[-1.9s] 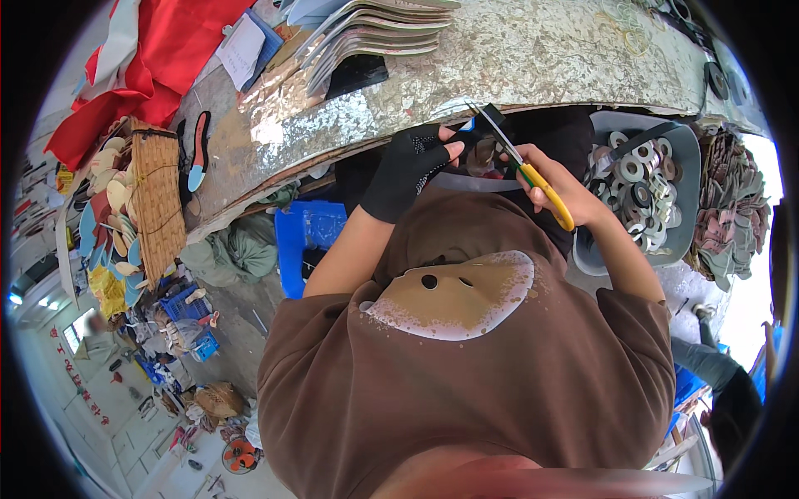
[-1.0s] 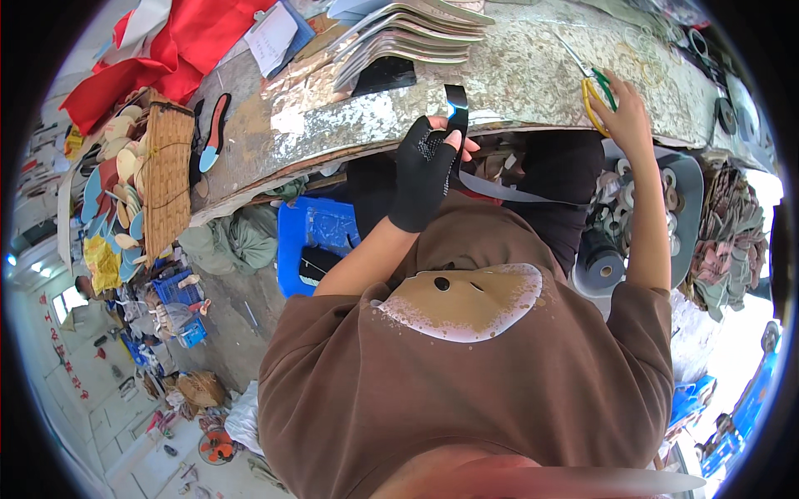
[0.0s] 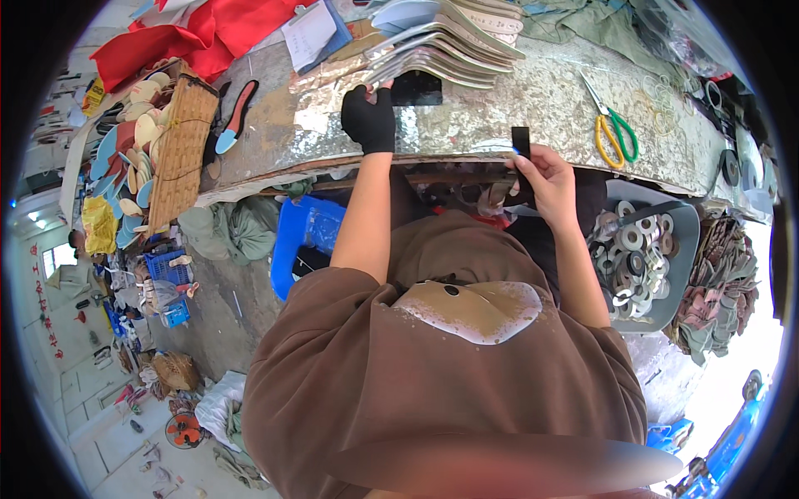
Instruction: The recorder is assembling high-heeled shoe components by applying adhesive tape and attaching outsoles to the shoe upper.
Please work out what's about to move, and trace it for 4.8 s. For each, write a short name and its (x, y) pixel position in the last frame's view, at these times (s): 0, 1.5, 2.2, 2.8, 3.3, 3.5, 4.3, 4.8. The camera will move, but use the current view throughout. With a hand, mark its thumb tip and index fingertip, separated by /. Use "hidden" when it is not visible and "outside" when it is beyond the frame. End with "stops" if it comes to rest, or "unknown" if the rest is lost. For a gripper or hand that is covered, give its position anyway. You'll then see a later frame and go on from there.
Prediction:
long black tape strip: (522, 156) (526, 142) (522, 143) (525, 151) (462, 105) (469, 106) (477, 113) (463, 88)
left hand: (391, 84)/(372, 91) (433, 106)/(443, 96) (444, 105)/(442, 97) (438, 113)/(438, 107) (456, 109)/(451, 102) (464, 111)/(461, 108) (445, 111)/(444, 102) (440, 115)/(440, 109)
right hand: (518, 158)/(514, 155) (468, 91)/(465, 84) (453, 88)/(457, 89) (472, 112)/(474, 108) (472, 106)/(483, 105) (482, 115)/(492, 111) (489, 115)/(499, 108) (475, 78)/(497, 80)

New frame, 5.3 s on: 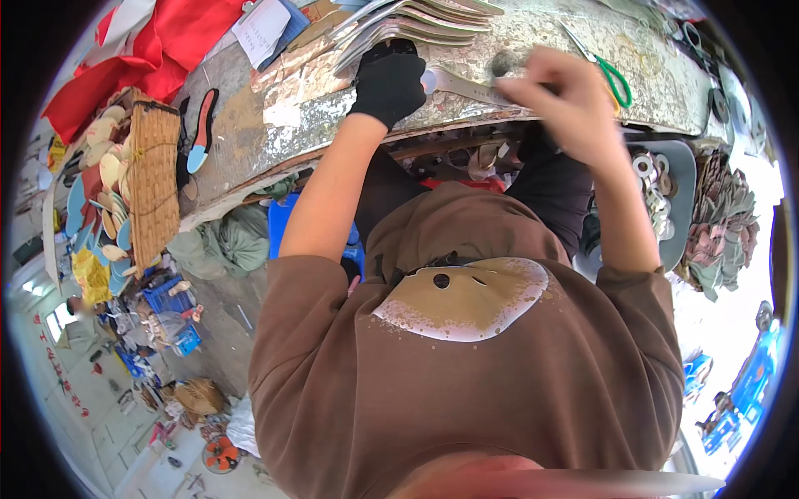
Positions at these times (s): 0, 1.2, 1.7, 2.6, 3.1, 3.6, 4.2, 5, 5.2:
scissors with yellow and green handles: (597, 61) (599, 68) (537, 192) (514, 209) (585, 69) (586, 58) stops
long black tape strip: (547, 90) (455, 146) (462, 118) (468, 170) (453, 163) (478, 69) (514, 98) (504, 105) (504, 108)
left hand: (420, 81)/(418, 71) (454, 161)/(467, 161) (445, 140)/(447, 151) (462, 179)/(463, 183) (468, 178)/(473, 173) (430, 65)/(428, 43) (424, 70)/(421, 47) (415, 88)/(418, 82) (427, 75)/(428, 68)
right hand: (529, 79)/(555, 95) (618, 94)/(615, 78) (544, 222)/(519, 178) (511, 243)/(500, 199) (591, 92)/(599, 65) (476, 70)/(470, 75) (440, 56)/(434, 54) (452, 78)/(454, 76) (452, 71)/(456, 70)

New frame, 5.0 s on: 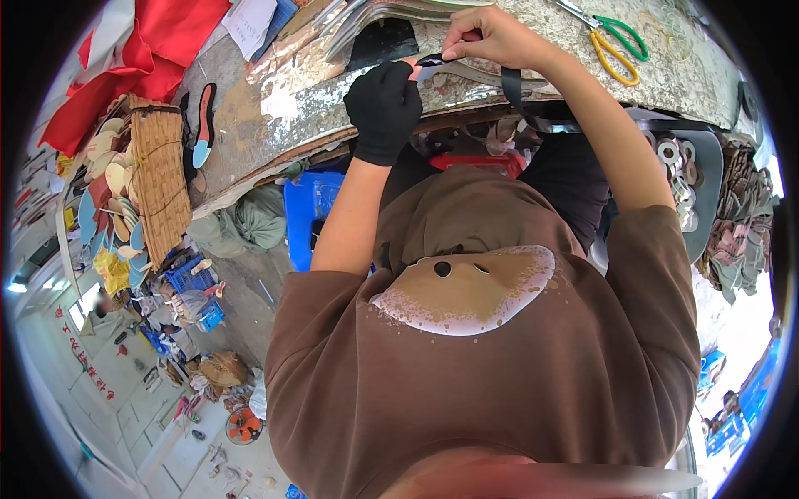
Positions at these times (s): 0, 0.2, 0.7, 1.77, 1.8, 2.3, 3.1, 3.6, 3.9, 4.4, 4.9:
long black tape strip: (511, 85) (512, 87) (462, 41) (540, 121) (547, 126) (460, 82) (581, 137) (607, 137) (612, 127) (512, 136) (575, 192)
white insole with pointed blue toe: (456, 70) (458, 66) (448, 61) (494, 130) (491, 135) (409, 149) (443, 138) (388, 173) (433, 187) (382, 121) (351, 113)
left hand: (411, 70)/(413, 64) (423, 56)/(423, 48) (459, 47)/(451, 46) (503, 130)/(483, 111) (498, 140)/(478, 120) (400, 100)/(410, 91) (415, 65)/(425, 76) (442, 134)/(420, 114) (477, 135)/(458, 123) (375, 132)/(408, 123) (332, 88)/(362, 94)
right hand: (450, 58)/(452, 56) (452, 49)/(457, 47) (474, 48)/(478, 42) (550, 103)/(577, 115) (552, 112)/(579, 127) (479, 99)/(487, 93) (470, 128)/(484, 124) (493, 139)/(471, 127) (478, 132)/(487, 128) (572, 142)/(586, 145) (632, 93)/(637, 76)

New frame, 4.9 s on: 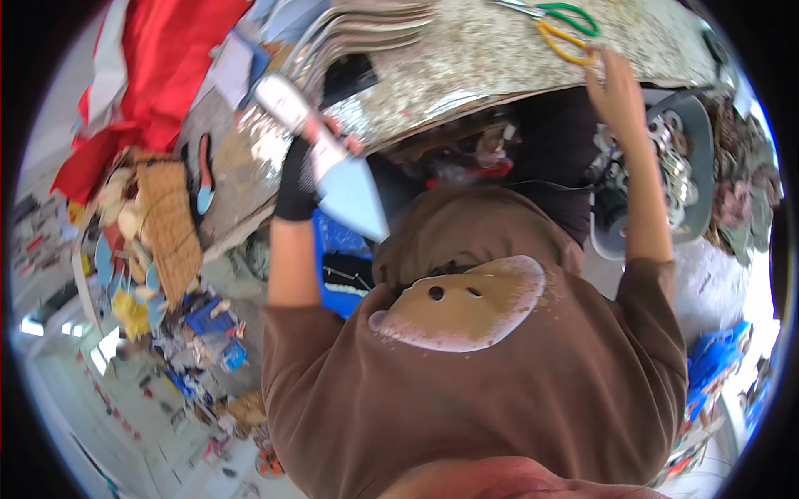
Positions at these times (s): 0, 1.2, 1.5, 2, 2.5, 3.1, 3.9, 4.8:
scissors with yellow and green handles: (547, 19) (461, 172) (463, 177) (516, 129) (553, 3) stops
long black tape strip: (549, 185) (542, 174) (542, 169) (554, 161) (564, 154) (536, 157) stops
white insole with pointed blue toe: (323, 150) (440, 200) (440, 208) (348, 177) (365, 129) (367, 126) (240, 143) (240, 143)
left hand: (304, 129)/(334, 130) (429, 148)/(427, 137) (425, 157)/(427, 150) (348, 151)/(353, 138) (346, 106)/(363, 113) (340, 125)/(355, 134) (554, 170)/(537, 153) (537, 206)/(542, 173)
right hand: (592, 73)/(592, 54) (450, 200)/(460, 151) (454, 210)/(463, 162) (499, 139)/(498, 102) (446, 136)/(449, 127) (419, 174)/(429, 170) (484, 138)/(487, 144) (483, 133)/(488, 138)

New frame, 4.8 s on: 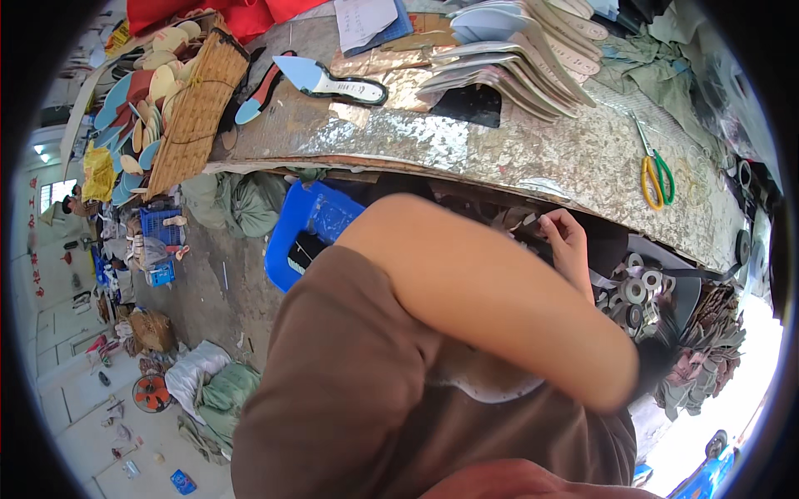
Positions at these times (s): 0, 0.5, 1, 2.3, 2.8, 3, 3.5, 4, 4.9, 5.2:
white insole with pointed blue toe: hidden hidden hidden hidden hidden hidden hidden (534, 82) (574, 89) (613, 136)
small bunch of blue-toed insoles: (489, 75) (489, 75) (489, 75) (489, 75) (508, 77) (517, 79) (527, 71) (528, 73) (524, 71) (521, 77)
left hand: (569, 307)/(582, 284) (417, 161)/(421, 138) (451, 133)/(447, 109) (462, 106)/(454, 78) (481, 61)/(468, 44) (477, 75)/(464, 50) (498, 72)/(484, 41) (498, 76)/(480, 40) (493, 63)/(489, 42) (417, 46)/(414, 35)
right hand: (543, 221)/(543, 227) (595, 217)/(592, 218) (603, 210)/(601, 207) (542, 161)/(543, 137) (535, 109)/(547, 83) (542, 110)/(549, 90) (545, 121)/(564, 96) (554, 129)/(562, 98) (590, 126)/(569, 104) (628, 192)/(633, 147)

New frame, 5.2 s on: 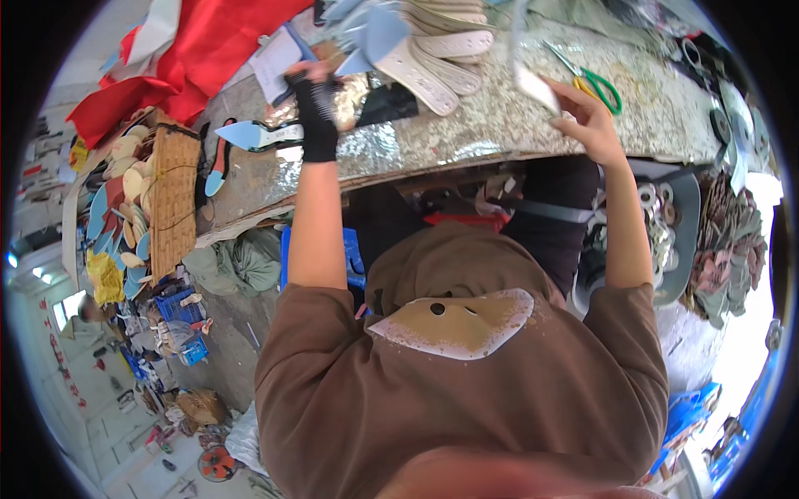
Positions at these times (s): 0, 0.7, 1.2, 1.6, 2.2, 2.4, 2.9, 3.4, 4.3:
long black tape strip: (553, 212) (526, 197) (489, 224) (450, 230) (432, 195) (441, 184) (485, 146) (483, 147) (480, 170)
white insole with pointed blue toe: (526, 72) (425, 126) (425, 126) (425, 126) (424, 128) (425, 128) (448, 129) (448, 129) (456, 133)
left hand: (316, 78)/(311, 69) (530, 221)/(530, 208) (377, 260)/(380, 255) (306, 231)/(308, 219) (405, 120)/(404, 106) (397, 115)/(394, 102) (412, 128)/(411, 103) (423, 121)/(422, 109) (442, 111)/(436, 105)
right hand: (560, 117)/(546, 73) (521, 205)/(523, 192) (603, 211)/(608, 208) (590, 276)/(590, 257) (434, 202)/(437, 209) (449, 188)/(443, 188) (436, 106)/(426, 96) (435, 107)/(432, 101) (459, 116)/(469, 113)

